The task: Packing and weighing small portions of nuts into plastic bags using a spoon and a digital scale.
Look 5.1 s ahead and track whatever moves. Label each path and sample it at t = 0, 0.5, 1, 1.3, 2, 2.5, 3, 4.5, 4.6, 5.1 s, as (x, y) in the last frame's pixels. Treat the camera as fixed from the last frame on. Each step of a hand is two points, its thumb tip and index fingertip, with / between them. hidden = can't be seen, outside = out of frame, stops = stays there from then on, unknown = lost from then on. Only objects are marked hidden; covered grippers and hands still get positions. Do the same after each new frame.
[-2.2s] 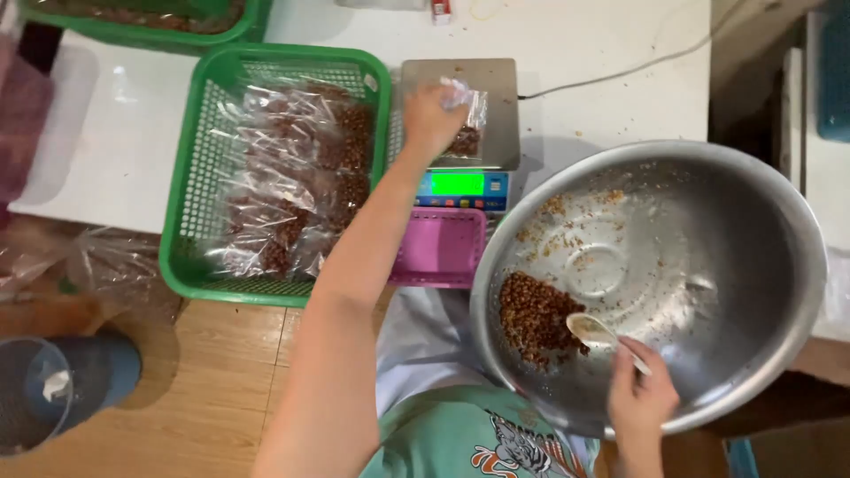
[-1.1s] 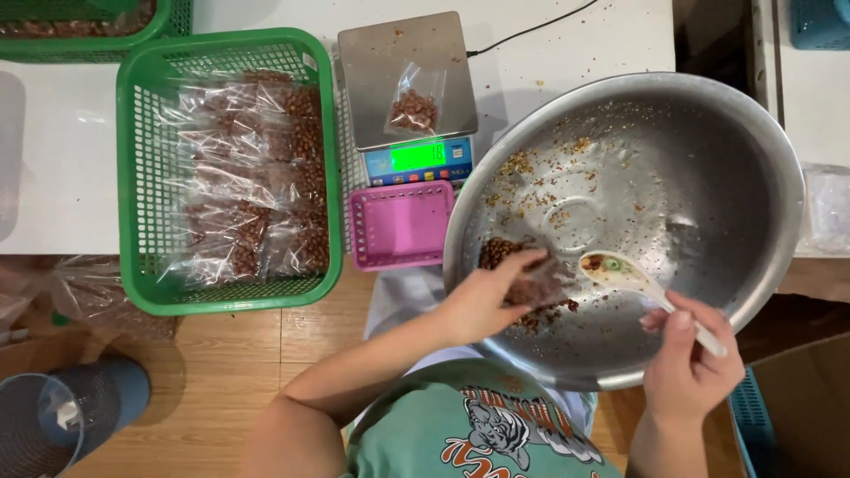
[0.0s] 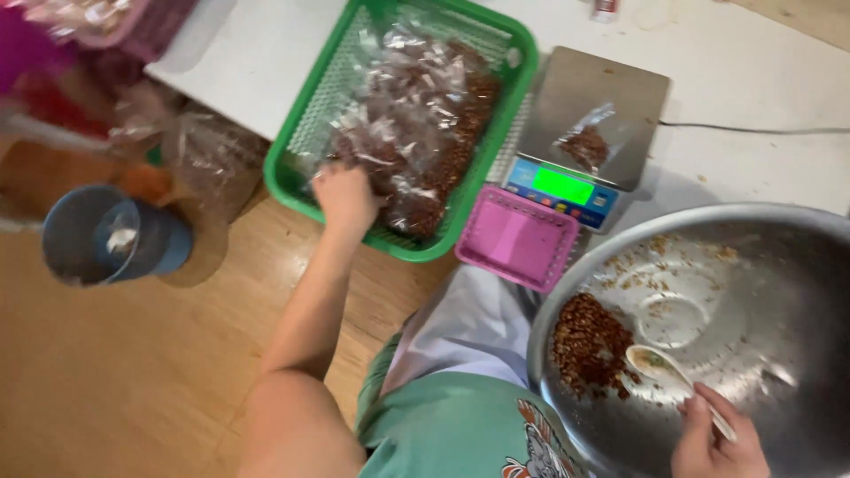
white plastic spoon: (675, 378) (667, 403) (624, 421) (618, 413) stops
stack of empty plastic bags: outside outside outside outside outside outside (643, 375) (633, 368) (624, 353) (599, 324)
clear plastic wrapper: hidden hidden hidden hidden hidden hidden hidden (750, 429) outside hidden
left hand: (392, 200)/(361, 183) (526, 247)/(526, 241) (544, 254)/(548, 249) (532, 232)/(533, 224) (530, 250)/(533, 241) (666, 317)/(675, 314) (688, 331)/(695, 352) (628, 360)/(625, 349) (618, 349)/(617, 344) (594, 322)/(596, 301)
right hand: (700, 395)/(696, 386) (692, 423)/(694, 411) (651, 449)/(656, 445) outside outside outside (655, 379)/(658, 357) (814, 464)/(800, 460) outside outside

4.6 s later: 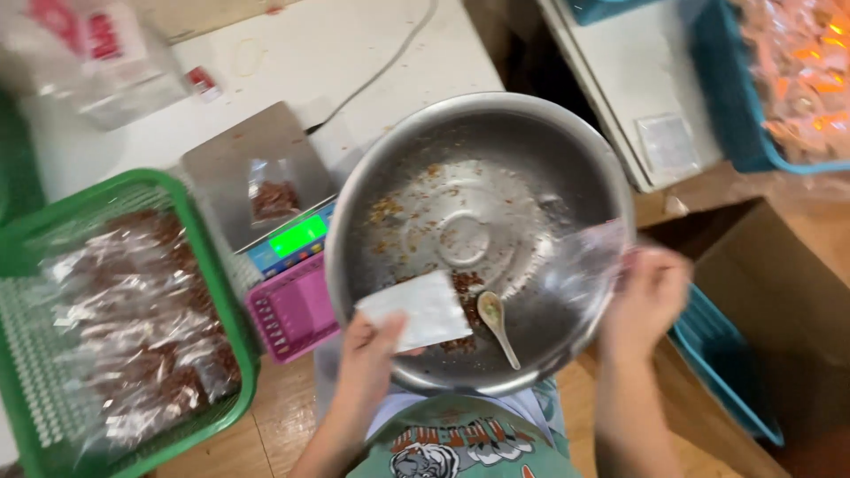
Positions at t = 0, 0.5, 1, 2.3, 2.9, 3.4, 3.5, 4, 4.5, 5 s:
stack of empty plastic bags: (416, 312) (386, 311) (426, 302) (434, 322) (285, 310) (306, 298) stops
stack of empty plastic bags: (667, 143) (667, 143) (667, 143) (667, 143) (667, 143) (667, 143) (667, 143) (658, 131) (724, 117) (423, 268)
left hand: (403, 318)/(402, 314) (371, 320)/(367, 299) (412, 308)/(410, 293) (404, 336)/(412, 319) (203, 378)/(191, 364) (285, 345)/(285, 335) (320, 345)/(322, 331) (350, 339)/(340, 323) (339, 335)/(304, 306) (408, 298)/(405, 275)
right hand: (644, 253)/(642, 262) (633, 270)/(620, 262) (611, 261)/(641, 251) (421, 309)/(406, 308) (272, 296)/(278, 308) (321, 301)/(291, 291) (477, 152)/(462, 134) (671, 171)/(655, 161) (719, 133)/(754, 114) (429, 296)/(441, 260)

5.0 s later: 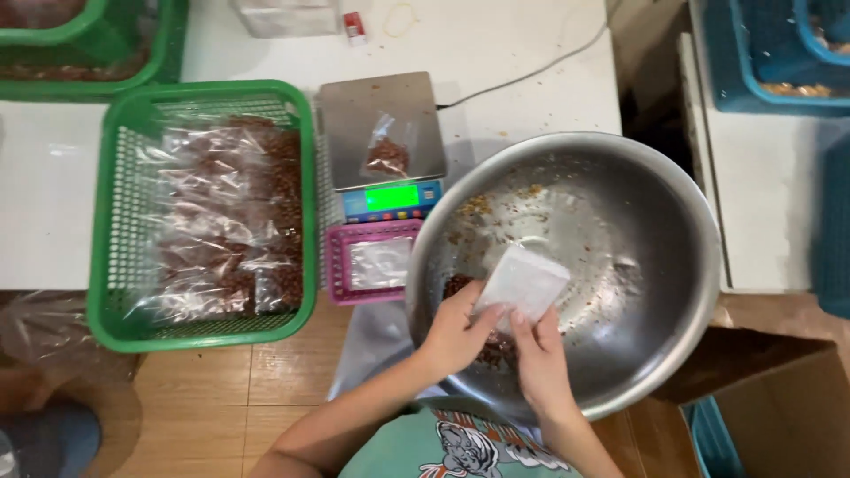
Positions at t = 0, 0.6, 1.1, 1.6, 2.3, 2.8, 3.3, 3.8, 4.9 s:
stack of empty plastic bags: (523, 284) (511, 292) (504, 273) (487, 282) (460, 315) (476, 313) (487, 306) (477, 324) (492, 312)
left hand: (499, 305)/(500, 283) (476, 308)/(476, 292) (470, 303)/(460, 286) (470, 279)/(469, 267) (455, 312)/(459, 298) (464, 308)/(478, 296) (468, 304)/(469, 295) (461, 316)/(471, 303) (470, 312)/(477, 293)
right hand: (516, 311)/(534, 283) (537, 290)/(537, 278) (493, 301)/(495, 279) (507, 293)/(508, 268) unknown

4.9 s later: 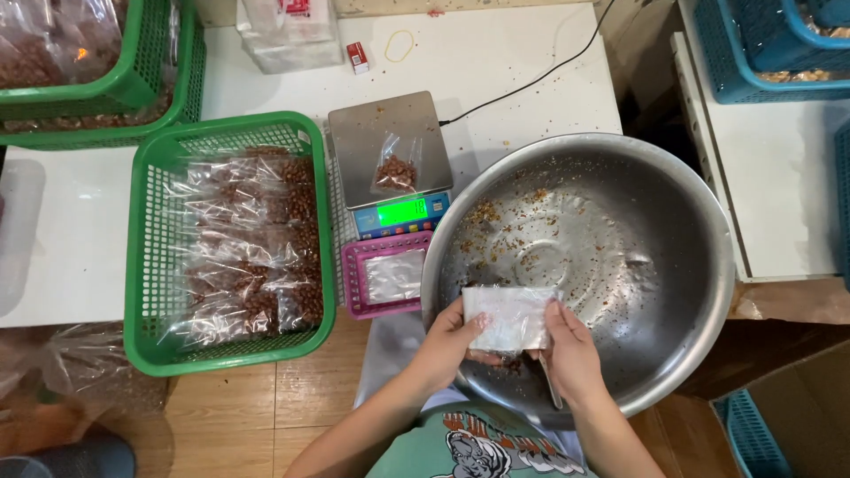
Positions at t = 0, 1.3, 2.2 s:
stack of empty plastic bags: (509, 317) (470, 337) (517, 342)
left hand: (487, 319)/(492, 300) (462, 332)/(475, 307) (501, 343)/(500, 325)
right hand: (551, 309)/(545, 298) (703, 379)/(711, 364) (540, 340)/(533, 330)

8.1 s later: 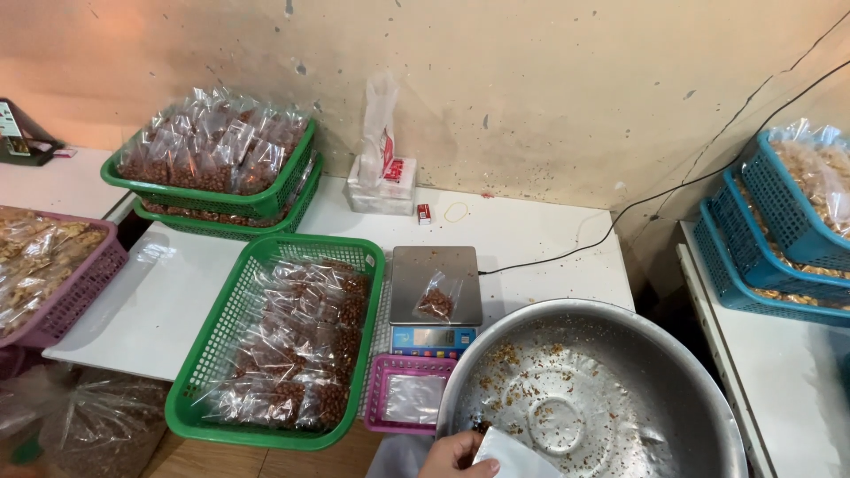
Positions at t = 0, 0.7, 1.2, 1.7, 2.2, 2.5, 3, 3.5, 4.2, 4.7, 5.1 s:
white plastic spoon: hidden hidden outside outside outside (535, 475) (560, 427) (547, 452) (621, 474) (625, 474) outside
stack of empty plastic bags: (515, 458) (480, 442) (394, 366) (413, 377) (435, 371) (435, 364) stops
small clear plastic bag: hidden hidden hidden hidden hidden hidden (402, 383) (420, 382) (522, 476) (527, 477) outside
left hand: (498, 460)/(499, 454) (454, 435)/(462, 432) (382, 377)/(382, 367) (417, 395)/(394, 359) (411, 378)/(413, 373) (415, 378)/(420, 380) (392, 366)/(399, 369) (416, 365)/(427, 372) (504, 448)/(513, 445) (505, 447)/(508, 455) (522, 471)/(526, 476)

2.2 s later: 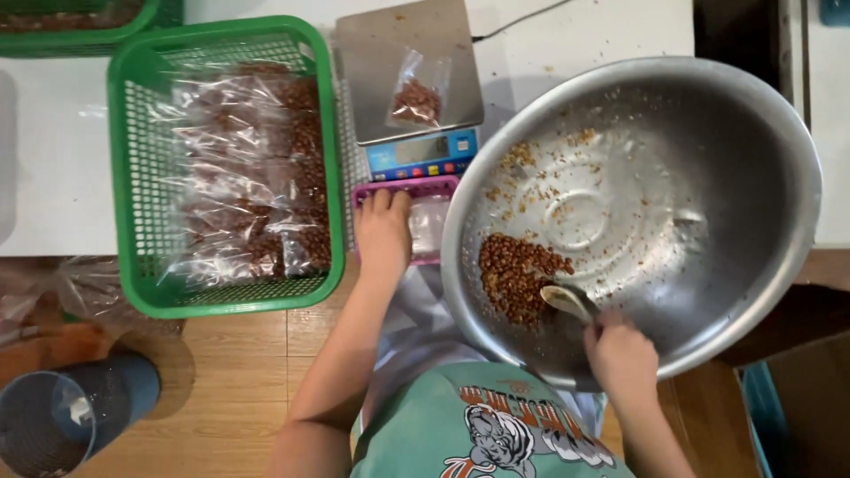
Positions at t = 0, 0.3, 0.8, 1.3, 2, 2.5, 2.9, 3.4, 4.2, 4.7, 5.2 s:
white plastic spoon: (568, 303) (553, 285) (584, 237) (564, 256) (659, 284) (666, 286) (667, 291) (656, 292) (592, 298) (621, 274) (546, 286)
small bag of nuts: (417, 94) (417, 94) (417, 94) (417, 94) (417, 94) (417, 94) (417, 94) (417, 94) (417, 94) (417, 94) (394, 28)
small clear plastic bag: hidden hidden (390, 223) (410, 227) (542, 299) (547, 298) (549, 313) (546, 299) (551, 301) (482, 179) (403, 108)
left hand: (401, 210)/(402, 204) (405, 212)/(411, 212) (370, 209)/(380, 211) (399, 210)/(417, 217) (521, 278)/(532, 272) (523, 276)/(525, 283) (542, 295)/(546, 298) (538, 275)/(541, 287) (569, 314)/(577, 273) (473, 145)/(480, 184) (379, 20)/(386, 11)
right hand: (590, 326)/(600, 334) (565, 285)/(561, 282) (597, 242)/(593, 241) (555, 261)/(559, 276) (707, 282)/(691, 283) (720, 285)/(698, 286) (719, 290)/(698, 289) (712, 293)/(693, 295) (626, 318)/(611, 330) (654, 288)/(653, 279) (567, 292)/(566, 280)

